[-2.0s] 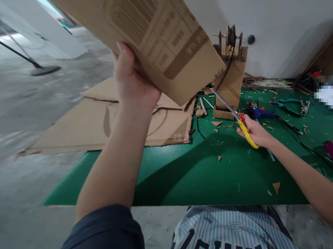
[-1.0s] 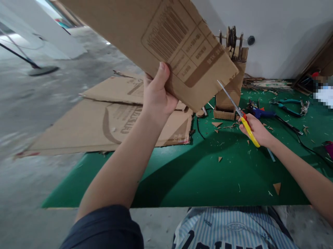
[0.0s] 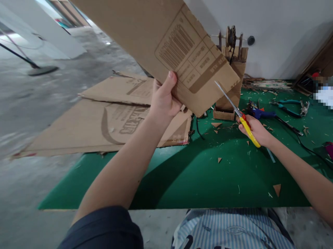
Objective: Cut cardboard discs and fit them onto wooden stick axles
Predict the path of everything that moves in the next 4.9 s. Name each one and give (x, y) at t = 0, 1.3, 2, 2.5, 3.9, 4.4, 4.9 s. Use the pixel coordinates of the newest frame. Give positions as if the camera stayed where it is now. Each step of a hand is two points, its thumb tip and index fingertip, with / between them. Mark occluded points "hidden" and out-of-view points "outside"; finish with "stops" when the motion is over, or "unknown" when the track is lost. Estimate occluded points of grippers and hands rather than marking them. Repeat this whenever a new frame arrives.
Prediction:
cardboard sheet with barcode: (161, 40) (175, 41) (176, 41) (179, 42) (169, 39) (166, 40) (134, 32)
left hand: (174, 74)/(171, 71) (189, 82)/(186, 73) (192, 81)/(186, 73) (192, 82)/(188, 72) (177, 71)/(170, 69) (171, 64)/(162, 61) (119, 45)/(103, 6)
right hand: (235, 125)/(239, 125) (236, 129)/(241, 124) (235, 124)/(249, 126) (238, 118)/(247, 125) (230, 131)/(240, 130) unknown

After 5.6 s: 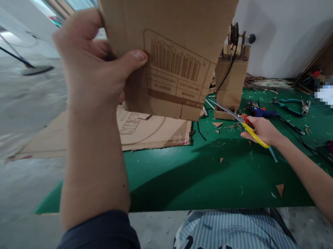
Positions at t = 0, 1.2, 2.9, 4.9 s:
cardboard sheet with barcode: (166, 42) (218, 48) (169, 97) (169, 97)
small square cardboard piece: hidden hidden (205, 159) (223, 91)
left hand: (147, 77)/(124, 19) (189, 86)/(176, 50) unknown
right hand: (238, 134)/(248, 129) (236, 134)/(250, 132) (240, 127)/(256, 129) unknown

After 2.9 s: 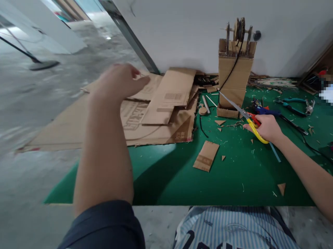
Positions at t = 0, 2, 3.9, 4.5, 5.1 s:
red and yellow scissors: (247, 117) hidden (280, 93) (253, 109) (230, 122)
small square cardboard piece: (207, 156) (226, 88) (246, 126) (248, 141) (247, 156)
small square cardboard piece with dark stripe: hidden (241, 79) (248, 127) (252, 142) (252, 158)

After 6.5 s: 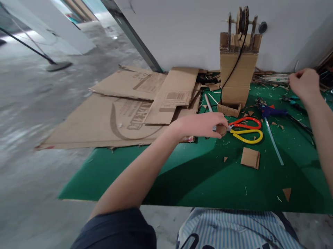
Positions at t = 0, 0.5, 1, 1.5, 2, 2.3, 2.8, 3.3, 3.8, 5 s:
small cardboard disc: (221, 130) (228, 138) (227, 131) (219, 127) (226, 130) (227, 131) (228, 132) (227, 132) (227, 132) hidden
small cardboard disc: (222, 129) (228, 136) (228, 131) (227, 131) (236, 139) stops
thin pointed stick: (296, 67) (255, 117) (237, 131) (234, 130) (236, 120) (241, 118) (243, 109) (233, 117) (232, 119) hidden
left hand: (220, 137)/(223, 134) (228, 142)/(230, 140) (225, 135)/(229, 131) (220, 133)/(218, 128) (226, 134)/(226, 131) (227, 136)/(226, 131) (226, 135)/(228, 133) (225, 136)/(224, 116) (225, 136)/(220, 112) (226, 136)/(222, 111)
right hand: (289, 80)/(289, 84) (256, 119)/(252, 118) (241, 133)/(238, 130) (230, 136)/(227, 129) (235, 138)/(235, 130) (235, 133)/(235, 117) (235, 105)/(234, 112) (230, 103)/(235, 122) (226, 103)/(232, 124) unknown

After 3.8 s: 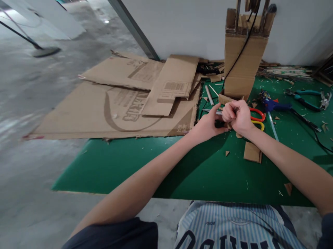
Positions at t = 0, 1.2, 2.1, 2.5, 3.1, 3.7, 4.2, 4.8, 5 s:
small cardboard disc: (239, 135) (239, 135) (239, 135) (239, 135) (239, 135) (239, 135) (239, 135) (243, 134) (240, 124)
thin pointed stick: (235, 112) hidden hidden (226, 116) (234, 117) (233, 117) (232, 117) hidden hidden
left hand: (227, 130)/(222, 105) (228, 130)/(224, 104) (228, 130)/(226, 105) (227, 129)/(226, 119) (231, 130)/(228, 126) (231, 130)/(229, 126) stops

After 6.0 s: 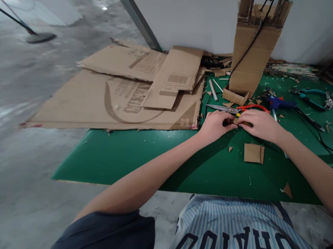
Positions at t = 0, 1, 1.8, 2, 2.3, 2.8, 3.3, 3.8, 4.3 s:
thin pointed stick: hidden (239, 112) (239, 118) stops
right hand: (240, 124)/(236, 126) (238, 83)/(238, 110) (239, 84)/(241, 107) unknown

